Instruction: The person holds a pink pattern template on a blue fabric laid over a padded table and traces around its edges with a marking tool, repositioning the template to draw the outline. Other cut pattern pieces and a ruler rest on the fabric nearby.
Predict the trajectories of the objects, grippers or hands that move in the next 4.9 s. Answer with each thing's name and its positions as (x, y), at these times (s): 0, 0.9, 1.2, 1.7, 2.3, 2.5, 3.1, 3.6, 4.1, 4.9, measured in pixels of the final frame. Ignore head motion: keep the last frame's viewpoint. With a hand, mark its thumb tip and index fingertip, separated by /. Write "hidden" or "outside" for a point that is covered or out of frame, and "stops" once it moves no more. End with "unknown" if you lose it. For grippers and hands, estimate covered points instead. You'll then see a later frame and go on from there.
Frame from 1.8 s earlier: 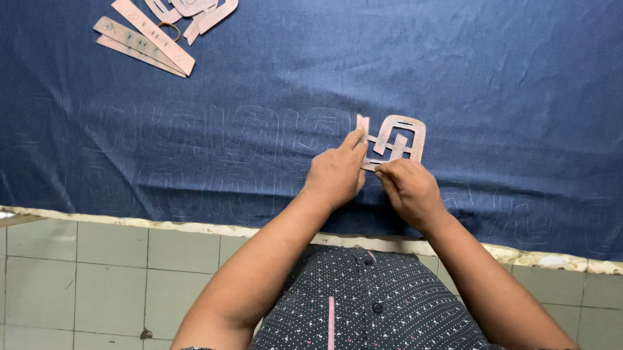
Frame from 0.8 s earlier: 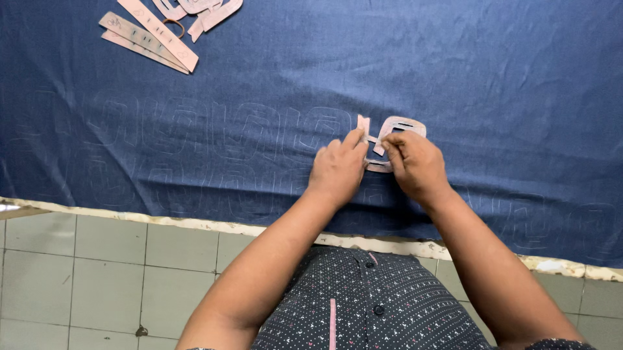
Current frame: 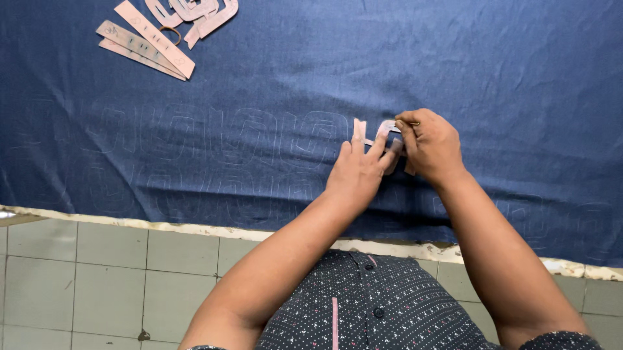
small thin marking tool: (396, 122) (419, 178) (410, 172) (413, 153) (391, 133) (390, 148) (388, 162) (378, 167) (411, 134) hidden
left hand: (376, 165)/(396, 142) (379, 172)/(401, 155) (378, 172)/(401, 154) (376, 167)/(388, 144) (369, 169)/(377, 149) (362, 163)/(381, 142) (360, 158)/(374, 134) (361, 161)/(375, 134) (362, 165)/(380, 146) (362, 162)/(379, 140)
right hand: (400, 121)/(400, 118) (424, 181)/(424, 176) (413, 177)/(414, 173) (418, 155)/(420, 152) (392, 137)/(393, 134) (394, 153)/(394, 151) (389, 168)/(389, 163) (382, 172)/(382, 168) (414, 140)/(414, 137) (407, 136)/(408, 121)

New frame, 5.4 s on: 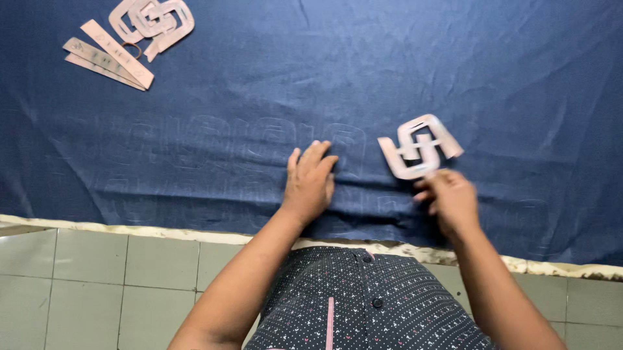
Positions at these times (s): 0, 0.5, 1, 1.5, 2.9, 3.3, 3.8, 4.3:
pink interlocking S-shaped template: (419, 147) (396, 146) (398, 146) (394, 154) stops
small thin marking tool: hidden (440, 161) hidden hidden hidden (434, 185) (431, 187) (391, 142)
left hand: (331, 178)/(335, 159) (366, 178)/(360, 145) (370, 184)/(360, 150) (363, 178)/(362, 154) (362, 175)/(363, 155) (361, 175)/(362, 156) (363, 173)/(362, 155) (375, 179)/(366, 153)
right hand: (428, 173)/(426, 176) (426, 168)/(441, 143) (410, 186)/(437, 154) (418, 191)/(427, 171) (419, 194)/(427, 169) (428, 191)/(428, 171) (423, 193)/(426, 171) (399, 146)/(397, 143)

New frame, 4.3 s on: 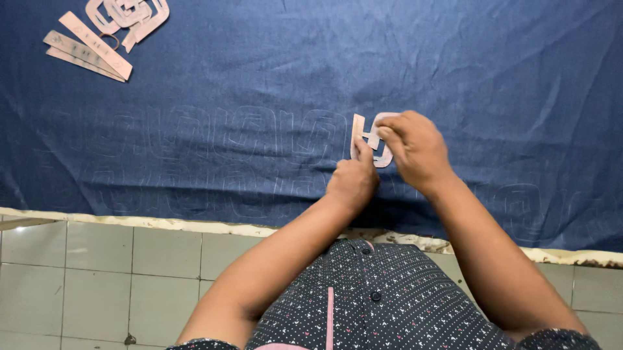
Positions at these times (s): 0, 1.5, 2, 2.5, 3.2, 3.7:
small thin marking tool: (376, 127) (374, 129) (372, 157) (397, 132) (410, 132) (404, 147)
left hand: (366, 166)/(357, 140) (357, 154)/(364, 138) (356, 156)/(362, 140) (357, 161)/(369, 143) (358, 160)/(374, 139) (354, 158)/(367, 141)
right hand: (384, 131)/(382, 128) (376, 132)/(378, 129) (378, 161)/(379, 157) (400, 135)/(403, 133) (411, 132)/(414, 130) (412, 150)/(412, 147)

